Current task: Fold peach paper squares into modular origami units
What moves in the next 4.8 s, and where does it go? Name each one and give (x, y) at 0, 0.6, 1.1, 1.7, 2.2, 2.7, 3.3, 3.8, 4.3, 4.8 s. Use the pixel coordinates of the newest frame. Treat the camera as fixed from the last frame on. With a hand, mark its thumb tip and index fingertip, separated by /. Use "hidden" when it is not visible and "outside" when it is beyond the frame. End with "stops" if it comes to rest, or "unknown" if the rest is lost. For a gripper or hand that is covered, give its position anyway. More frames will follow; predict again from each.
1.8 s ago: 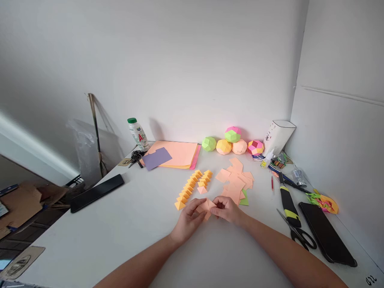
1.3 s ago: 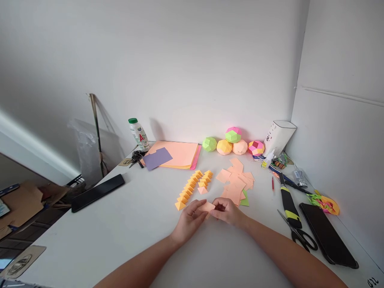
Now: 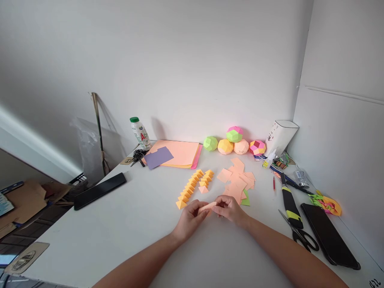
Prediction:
peach paper square: (208, 207) (207, 208) (207, 209) (208, 209) (208, 209) (208, 210) (207, 210) (208, 209) (208, 214) (208, 215)
left hand: (208, 209)/(210, 208) (209, 210)/(211, 216) (210, 210)/(216, 209) (210, 210)/(215, 215) (210, 209)/(213, 222) (210, 210)/(211, 221) (210, 209)/(212, 219) (207, 207)/(207, 211) (208, 209)/(208, 215) (207, 207)/(209, 217)
right hand: (213, 208)/(217, 210) (213, 207)/(210, 204) (213, 208)/(211, 208) (213, 209)/(213, 209) (212, 210)/(213, 209) (213, 209)/(214, 209) (216, 202)/(213, 205) (215, 204)/(212, 207) (212, 208)/(209, 210) (211, 209)/(208, 211)

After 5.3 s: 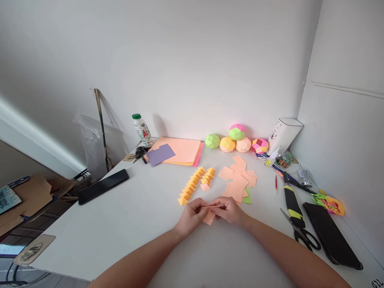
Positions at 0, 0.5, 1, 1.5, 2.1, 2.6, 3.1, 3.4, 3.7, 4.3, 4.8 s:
peach paper square: (209, 214) (210, 215) (211, 215) (209, 212) (208, 210) (208, 207) (211, 211) (216, 214) (214, 211) (213, 207) (211, 207)
left hand: (209, 207)/(207, 213) (209, 207)/(207, 210) (209, 211)/(207, 214) (206, 206)/(204, 210) (205, 204)/(202, 208) (206, 200)/(203, 206) (207, 203)/(208, 202) (209, 210)/(212, 208) (205, 207)/(210, 207) (211, 210)/(208, 200) (210, 210)/(208, 204)
right hand: (212, 209)/(209, 209) (212, 208)/(211, 210) (215, 210)/(215, 212) (215, 202)/(215, 204) (217, 198)/(218, 205) (214, 202)/(217, 205) (215, 207)/(223, 209) (217, 206)/(224, 208) (216, 204)/(218, 207) (216, 203)/(223, 207) (214, 209)/(220, 211)

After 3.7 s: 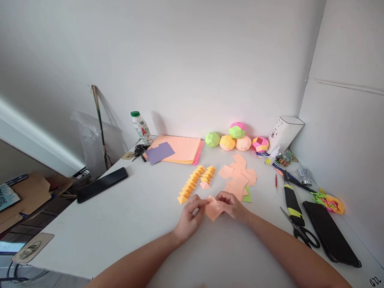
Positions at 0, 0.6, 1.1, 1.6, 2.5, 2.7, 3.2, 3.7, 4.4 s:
left hand: (205, 205)/(210, 206) (211, 208)/(208, 198) (210, 208)/(208, 202) (208, 207)/(211, 197) (210, 206)/(212, 211) stops

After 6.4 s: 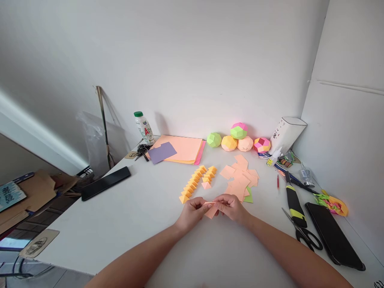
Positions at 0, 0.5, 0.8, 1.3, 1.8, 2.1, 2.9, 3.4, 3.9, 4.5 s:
left hand: (212, 203)/(206, 212) (211, 204)/(206, 214) (211, 204)/(208, 212) (207, 202)/(210, 209) (210, 208)/(207, 212) (210, 208)/(206, 212) (209, 207)/(204, 210) (208, 203)/(204, 208) (204, 198)/(201, 205) (212, 204)/(216, 208)
right hand: (214, 204)/(212, 206) (214, 204)/(213, 207) (214, 205)/(212, 208) (214, 205)/(212, 207) (213, 208)/(212, 212) (213, 208)/(213, 212) (219, 204)/(219, 207) (218, 198)/(219, 199) (219, 196)/(219, 200) (216, 201)/(217, 203)

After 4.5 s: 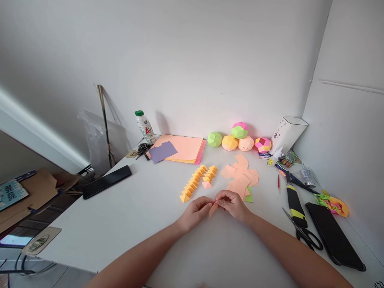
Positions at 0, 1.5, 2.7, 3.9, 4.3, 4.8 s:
left hand: (213, 204)/(217, 207) (214, 208)/(206, 205) (214, 208)/(217, 207) (214, 208)/(204, 219) (214, 211)/(215, 208) (215, 204)/(213, 205)
right hand: (217, 201)/(217, 203) (214, 206)/(220, 211) (216, 205)/(218, 209) (215, 207)/(217, 207) (216, 204)/(219, 207) (214, 203)/(210, 204)

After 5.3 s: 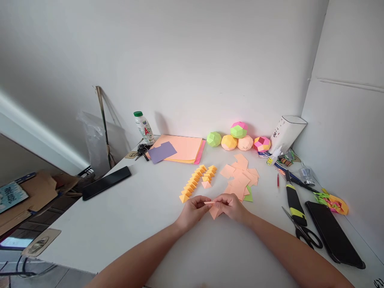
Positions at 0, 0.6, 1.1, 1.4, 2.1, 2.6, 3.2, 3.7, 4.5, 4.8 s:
left hand: (213, 203)/(211, 204) (211, 201)/(208, 207) (213, 202)/(208, 207) (213, 203)/(208, 207) (213, 203)/(208, 208) (206, 199)/(203, 203) (212, 206)/(208, 207) (210, 203)/(207, 207) (207, 203)/(202, 206) (208, 197)/(205, 203)
right hand: (214, 203)/(211, 205) (215, 203)/(212, 206) (213, 205)/(210, 206) (213, 205)/(211, 208) (214, 204)/(211, 207) (214, 203)/(213, 206) (213, 205)/(213, 209) (215, 204)/(216, 208) (219, 200)/(221, 204) (216, 200)/(216, 203)

